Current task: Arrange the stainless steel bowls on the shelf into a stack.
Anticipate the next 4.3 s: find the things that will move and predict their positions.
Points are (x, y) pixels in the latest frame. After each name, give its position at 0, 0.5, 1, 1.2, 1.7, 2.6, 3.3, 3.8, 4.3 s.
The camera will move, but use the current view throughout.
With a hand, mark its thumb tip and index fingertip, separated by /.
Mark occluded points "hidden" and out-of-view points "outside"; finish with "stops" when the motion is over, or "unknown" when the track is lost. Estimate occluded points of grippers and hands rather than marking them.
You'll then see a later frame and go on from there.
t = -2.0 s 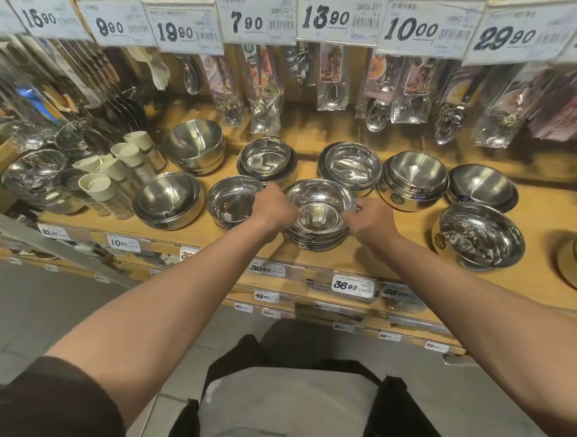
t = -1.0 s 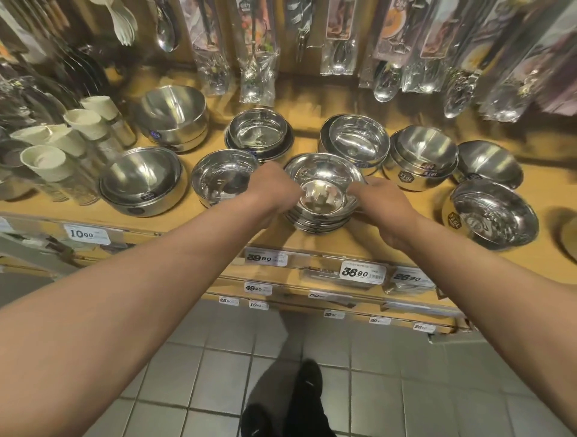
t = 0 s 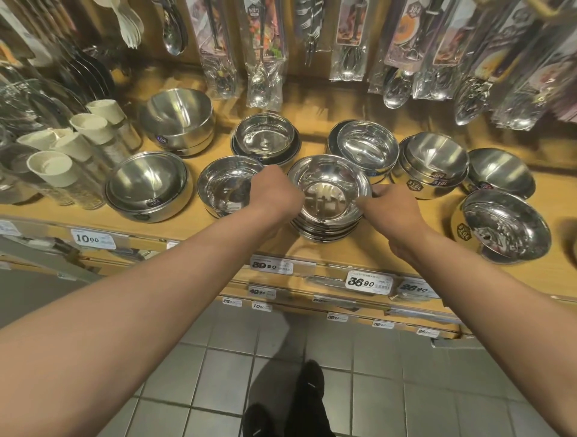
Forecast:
stack of wide-rimmed steel bowls: (326, 196) (328, 197) (328, 197) (328, 195) (327, 194) (324, 195) (324, 196) (336, 202) (340, 207)
left hand: (286, 199)/(289, 198) (277, 192)/(284, 194) (278, 193)/(283, 194) (278, 191)/(283, 194) (275, 191)/(283, 192) (275, 183)/(284, 184) (280, 181)/(288, 182) (303, 200)/(295, 179) (340, 156)/(335, 147)
right hand: (361, 205)/(366, 211) (359, 203)/(353, 198) (363, 196)/(355, 196) (362, 191)/(356, 187) (356, 193)/(351, 189) (350, 198)/(363, 205) (353, 199)/(356, 200) (364, 199)/(361, 203) (461, 183)/(452, 199)

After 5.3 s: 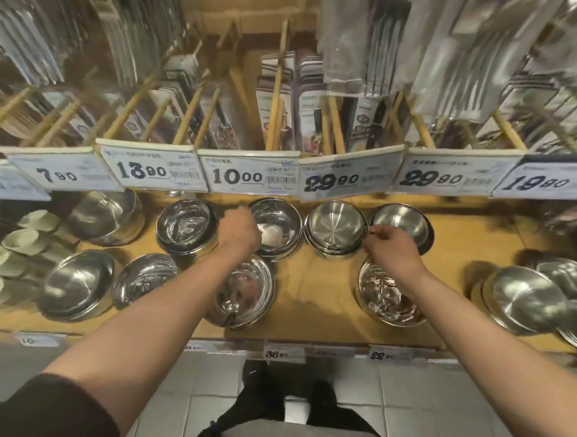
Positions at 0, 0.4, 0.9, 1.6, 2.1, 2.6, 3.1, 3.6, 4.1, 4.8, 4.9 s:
polished steel bowl: (275, 225) (267, 224) (242, 239) (210, 273) (292, 279) (385, 289) (371, 301) (379, 306) (268, 331) (118, 281) (122, 282)
brushed steel bowl: (335, 226) (336, 227) (335, 226) (323, 239) (407, 286) (550, 291) (525, 284) (535, 292) stops
left hand: (244, 230)/(243, 225) (244, 216)/(238, 202) (209, 247)/(212, 242) (184, 280)/(183, 271) (265, 281)/(266, 270) (358, 285)/(353, 272) (341, 310)/(339, 296) (345, 313)/(346, 300) (227, 343)/(237, 333) (96, 265)/(85, 287) (108, 267)/(88, 287)
right hand: (368, 237)/(365, 228) (359, 228)/(361, 227) (354, 220)/(362, 226) (338, 248)/(342, 240) (432, 304)/(433, 286) outside (559, 297)/(561, 286) outside (369, 308)/(362, 309) (217, 276)/(210, 282) (213, 276)/(206, 283)

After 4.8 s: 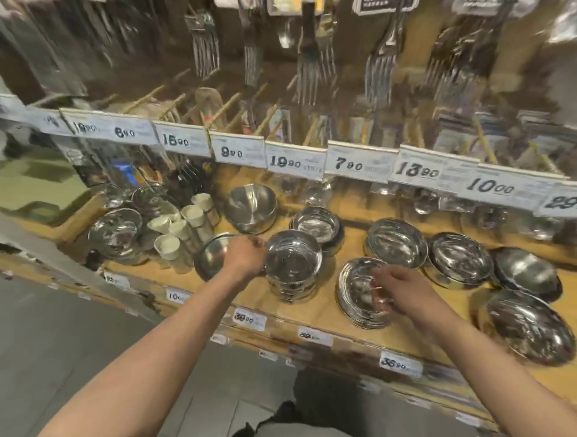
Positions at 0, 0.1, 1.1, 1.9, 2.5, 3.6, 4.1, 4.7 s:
polished steel bowl: (460, 259) (460, 259) (460, 259) (460, 259) (461, 261) outside outside outside
brushed steel bowl: (527, 271) (527, 271) (527, 271) (527, 271) (527, 271) (527, 271) (527, 271) (541, 277)
left hand: (268, 242)/(265, 257) (273, 246)/(266, 257) (271, 252)/(270, 253) (370, 235)/(366, 233) (359, 242)/(362, 241) (437, 242)/(440, 248) unknown
right hand: (375, 272)/(367, 276) (369, 272)/(363, 276) (363, 273)/(355, 269) (499, 289)/(493, 297) (485, 263)/(491, 268) outside outside outside

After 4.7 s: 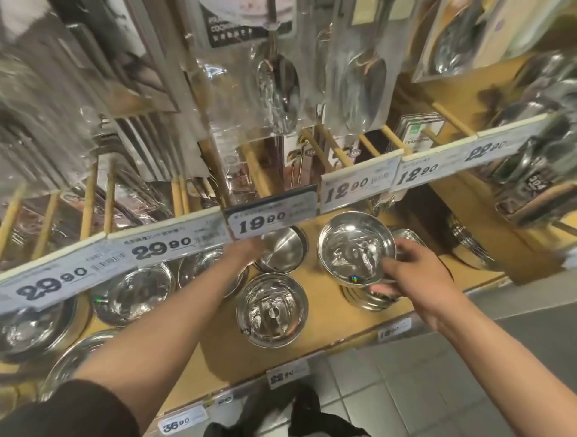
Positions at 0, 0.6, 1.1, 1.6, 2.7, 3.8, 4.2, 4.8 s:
polished steel bowl: (356, 249) (387, 283) (487, 341) (490, 327) (477, 322) (85, 400) outside outside
brushed steel bowl: (279, 247) (275, 284) (346, 280) (396, 274) (397, 276) (319, 378) hidden hidden
left hand: (264, 240)/(253, 240) (253, 275)/(256, 256) (320, 274)/(317, 253) (361, 265)/(360, 252) (360, 259)/(347, 248) outside outside outside
right hand: (377, 265)/(371, 245) (405, 306)/(401, 284) (510, 375)/(505, 347) (511, 351)/(509, 326) (496, 347)/(494, 319) (106, 424)/(117, 389) outside outside

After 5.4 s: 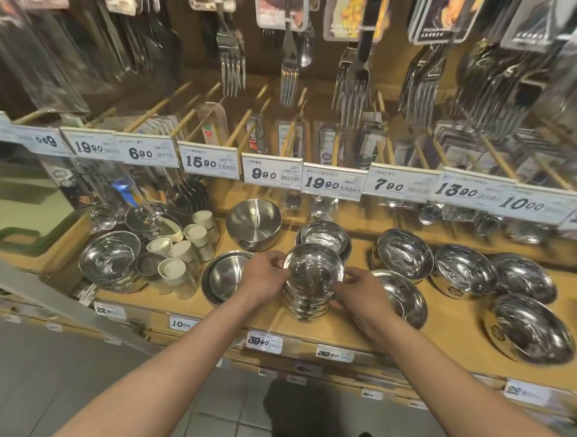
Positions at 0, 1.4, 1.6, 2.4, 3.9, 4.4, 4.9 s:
polished steel bowl: (323, 235) (325, 239) (332, 238) (414, 251) (496, 341) (536, 359) outside
left hand: (287, 272)/(289, 269) (244, 269)/(249, 274) (240, 268)/(246, 267) (283, 229)/(288, 232) (404, 294)/(408, 291) (425, 324)/(427, 328) (467, 320)/(475, 321)
right hand: (329, 282)/(330, 271) (348, 241)/(346, 242) (353, 245)/(351, 248) (437, 259)/(438, 258) (520, 367)/(519, 352) (565, 380)/(563, 362) outside

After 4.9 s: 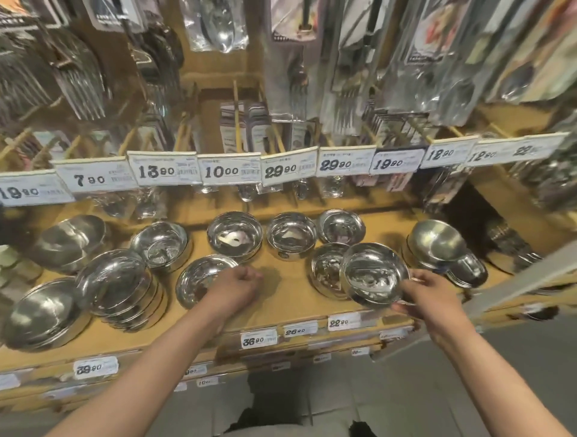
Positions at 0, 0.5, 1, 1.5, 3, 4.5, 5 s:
polished steel bowl: (374, 274) (395, 271) (297, 287) (141, 289) (109, 268) (104, 272) (104, 272)
brushed steel bowl: (41, 313) (41, 313) (41, 313) (41, 313) (41, 313) (39, 309) outside
left hand: (259, 280)/(265, 279) (316, 289)/(318, 284) (204, 353)/(207, 345) outside/(3, 351) (78, 272)/(78, 269) (20, 314)/(5, 313) outside
right hand: (397, 288)/(394, 283) (418, 281)/(415, 274) (319, 292)/(315, 277) (173, 288)/(167, 278) (139, 261)/(146, 245) (106, 361)/(93, 366) (48, 323)/(73, 328)

